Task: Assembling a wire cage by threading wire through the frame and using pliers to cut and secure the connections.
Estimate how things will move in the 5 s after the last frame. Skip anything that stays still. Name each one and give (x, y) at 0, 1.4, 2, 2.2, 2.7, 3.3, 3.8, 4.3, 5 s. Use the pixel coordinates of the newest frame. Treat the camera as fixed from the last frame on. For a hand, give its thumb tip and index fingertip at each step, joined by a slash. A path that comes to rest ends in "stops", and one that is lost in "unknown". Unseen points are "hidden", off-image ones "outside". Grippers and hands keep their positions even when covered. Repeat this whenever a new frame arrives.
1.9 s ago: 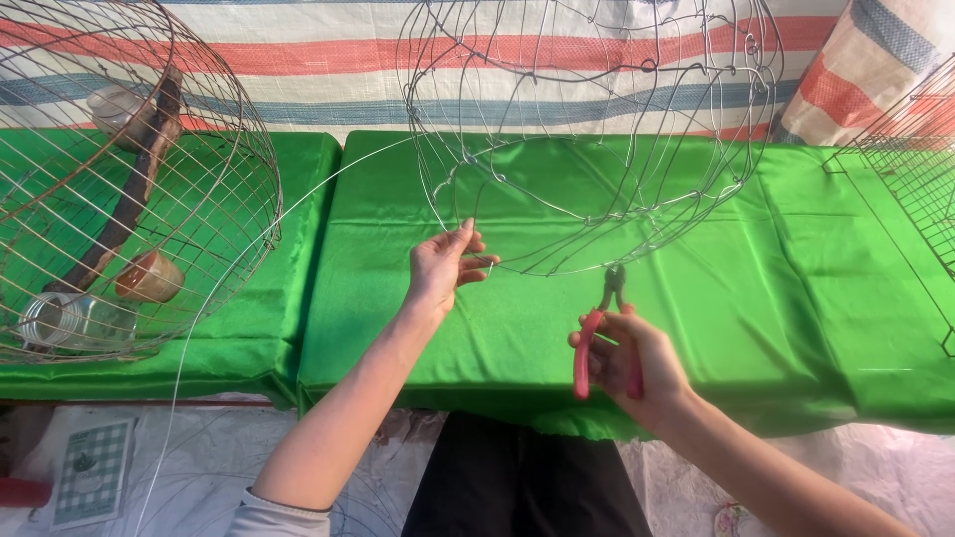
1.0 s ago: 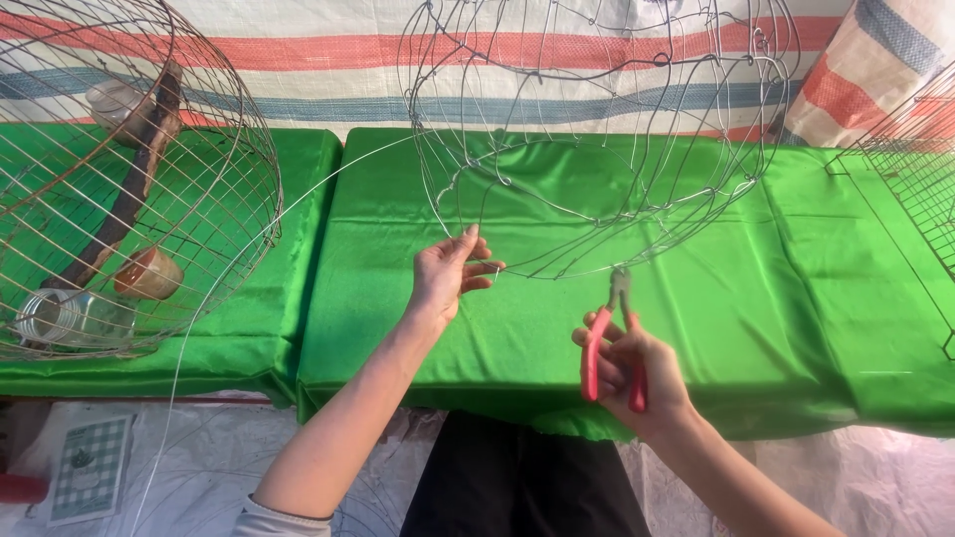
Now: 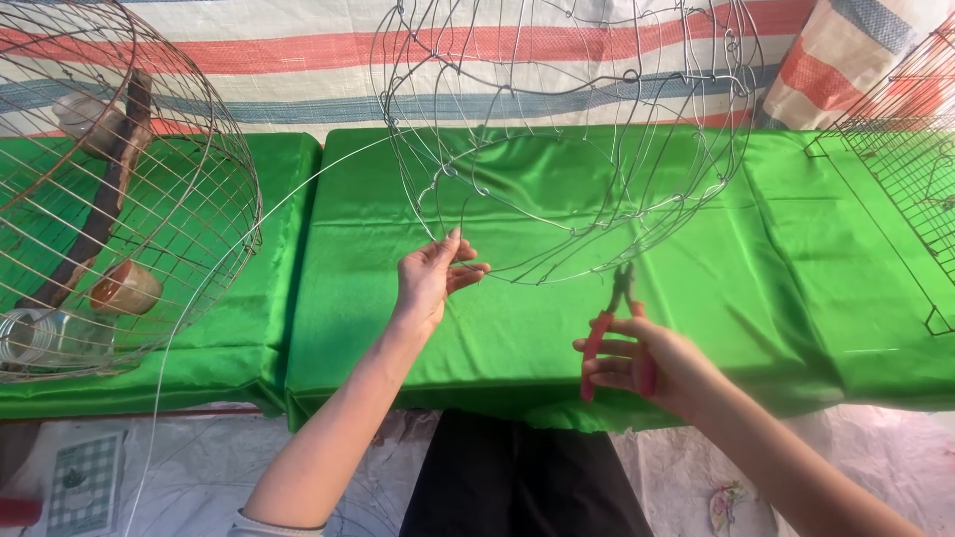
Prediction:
red-handled pliers: (618, 325) (625, 332) (533, 339) (527, 336) (534, 329) (537, 313) (541, 316) (543, 313) (537, 306)
left hand: (454, 229)/(463, 246) (453, 237)/(461, 251) (460, 238)/(468, 255) (458, 235)/(467, 253) (458, 233)/(467, 252) (460, 232)/(466, 251) (475, 237)/(471, 255) (465, 230)/(466, 250) (454, 228)/(459, 245)
right hand: (617, 322)/(595, 326) (635, 321)/(594, 333) (524, 363)/(533, 373) (527, 359)/(542, 373) (531, 350)/(547, 364) (551, 334)/(555, 343) (552, 338)/(564, 345) (550, 337)/(559, 334) (541, 318)/(558, 313)

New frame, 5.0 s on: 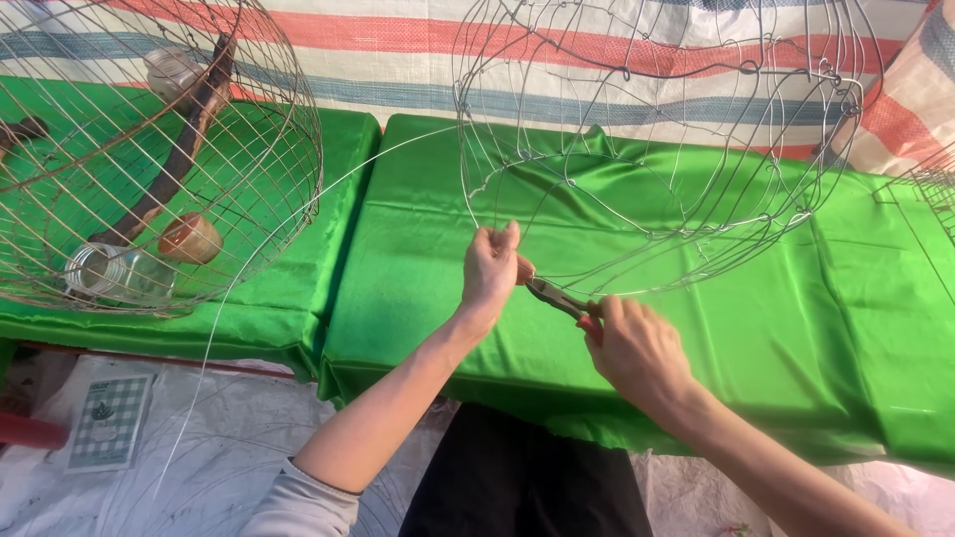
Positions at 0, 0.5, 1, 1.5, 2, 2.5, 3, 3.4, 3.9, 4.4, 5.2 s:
red-handled pliers: (583, 313) (583, 317) (696, 366) (879, 279) (878, 291) (891, 311) stops
silver wire cage frame: (657, 119) (653, 119) (648, 140) (638, 140) (641, 136) (641, 136) (643, 136) (640, 135) stops
left hand: (512, 224)/(513, 241) (516, 227)/(519, 242) (497, 244)/(507, 261) (497, 264)/(492, 257) (442, 249)/(442, 226) (442, 140)/(426, 116) (454, 145)/(442, 126) (450, 150)/(446, 129) (446, 159)/(445, 131) (451, 160)/(446, 133) (450, 159)/(449, 138)
right hand: (585, 325)/(602, 323) (586, 331)/(599, 309) (707, 398)/(705, 390) (855, 286)/(881, 291) (855, 284)/(904, 288) (819, 253)/(815, 221) (748, 277)/(735, 289) (746, 281)/(735, 299) (732, 281)/(715, 290) (732, 277)/(720, 287) (757, 280)/(753, 282)

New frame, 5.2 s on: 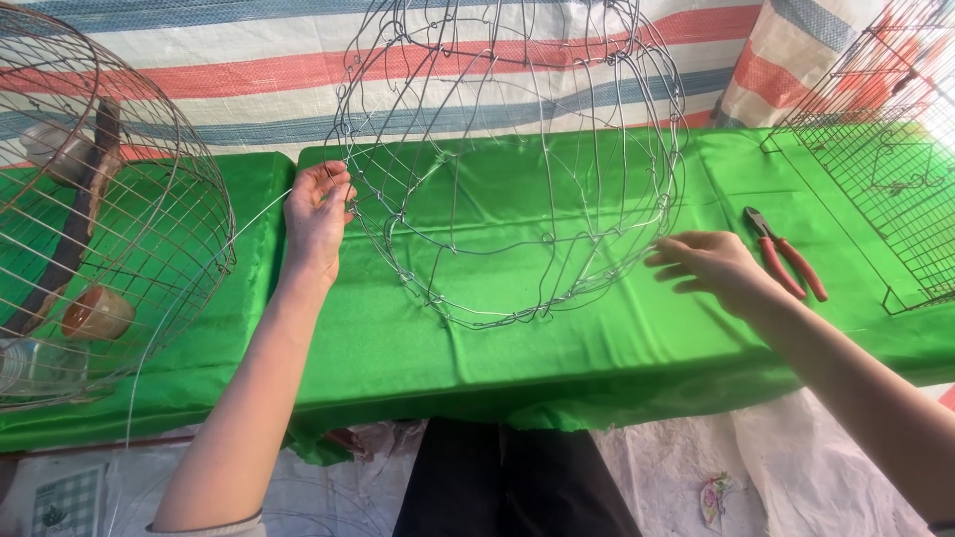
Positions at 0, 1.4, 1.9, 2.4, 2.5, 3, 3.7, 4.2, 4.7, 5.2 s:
silver wire cage frame: (510, 137) (512, 137) (500, 135) (484, 131) (486, 133) (500, 131) (500, 131) (500, 131) (496, 127) (486, 125)
left hand: (347, 187)/(341, 167) (341, 184)/(337, 173) (326, 177)/(326, 171) (312, 178)/(314, 172) (319, 179)/(322, 173) (302, 188)/(295, 177) (374, 281)/(355, 266) (335, 92)/(329, 59) (341, 92)/(342, 77) (338, 93)/(336, 78)
right hand: (659, 248)/(658, 249) (659, 243)/(656, 234) (667, 226)/(653, 224) (658, 220)/(646, 215) (661, 227)/(650, 216) (622, 280)/(607, 263) (637, 280)/(626, 261) (661, 149)/(684, 94) (473, 270)/(484, 228) (480, 262)/(509, 244)

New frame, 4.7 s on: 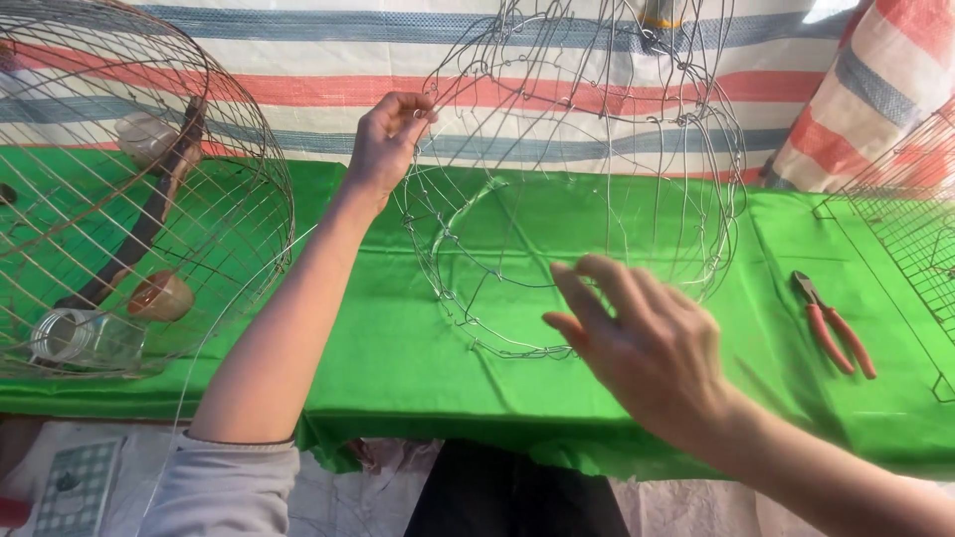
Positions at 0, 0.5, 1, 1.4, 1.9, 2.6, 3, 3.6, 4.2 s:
left hand: (429, 120)/(433, 108) (427, 122)/(429, 108) (431, 118)/(431, 108) (430, 118)/(430, 107) (399, 117)/(391, 102) (526, 286)/(573, 271) (514, 297)/(549, 290) (566, 300)/(603, 263) (620, 295)/(621, 281)
right hand: (548, 306)/(564, 268) (549, 297)/(579, 284) (551, 292)/(583, 292) (547, 288)/(583, 296) (614, 312)/(648, 252) (643, 283)/(614, 258) (643, 291)/(612, 272) (700, 290)/(710, 241) (710, 282)/(667, 256)

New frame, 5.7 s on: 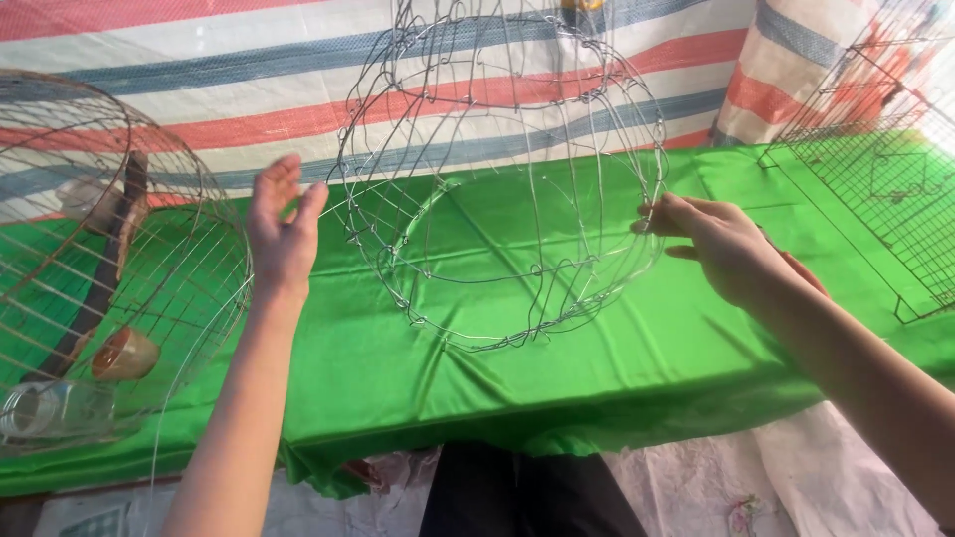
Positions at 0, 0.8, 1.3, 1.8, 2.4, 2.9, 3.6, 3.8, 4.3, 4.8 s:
silver wire cage frame: (501, 164) (484, 156) (483, 151) (488, 163) (506, 177) (498, 179) (497, 176) (498, 175) (500, 177) (490, 172)
left hand: (325, 185)/(297, 158) (335, 211)/(328, 192) (326, 210)/(321, 192) (317, 205)/(315, 189) (499, 270)/(475, 241) (619, 370)/(602, 318) (631, 283)/(610, 278) (632, 283)/(619, 277) (628, 274)/(629, 274) (622, 274)/(629, 281)
right hand: (662, 197)/(645, 207) (645, 225)/(626, 181) (609, 209)/(589, 181) (603, 211)/(603, 198) (648, 247)/(654, 274) (643, 254)/(623, 263) (630, 258)/(613, 258) (630, 258)/(613, 250) (620, 194)/(614, 166) (591, 90)/(581, 97)

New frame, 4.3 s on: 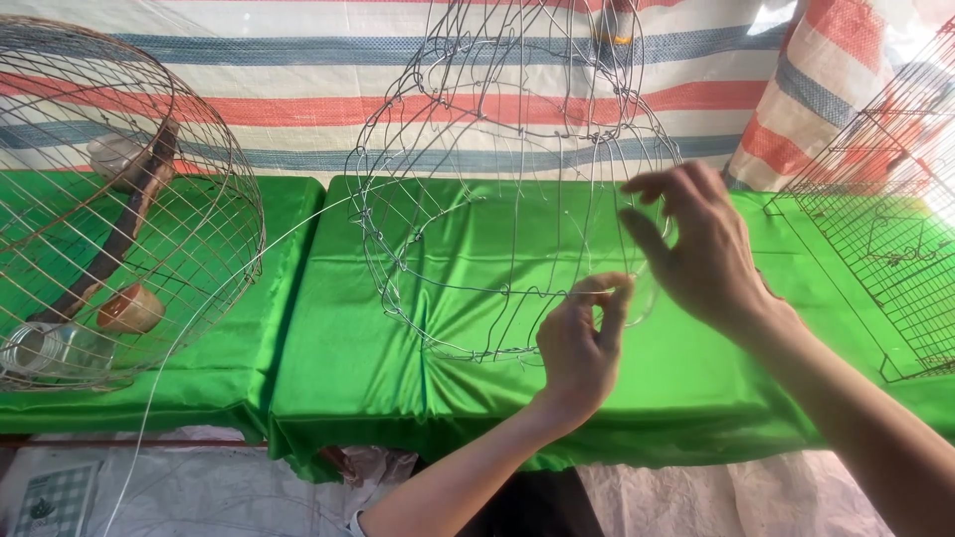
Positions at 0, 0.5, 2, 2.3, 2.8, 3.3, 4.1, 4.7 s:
silver wire cage frame: (519, 182) (510, 176) stops
left hand: (627, 287)/(628, 288) (622, 288)/(628, 296) (619, 283)/(625, 291) (615, 274)/(625, 290) (603, 277)/(617, 291) (562, 279)/(606, 271) (564, 356)/(574, 319) (562, 339)/(572, 324)
right hand: (629, 213)/(627, 186) (614, 113)/(604, 119) (605, 188)/(599, 206) (600, 182)/(592, 194) (600, 177)/(590, 190) (645, 208)/(632, 194) (607, 304)/(608, 287) (586, 310)/(593, 298)

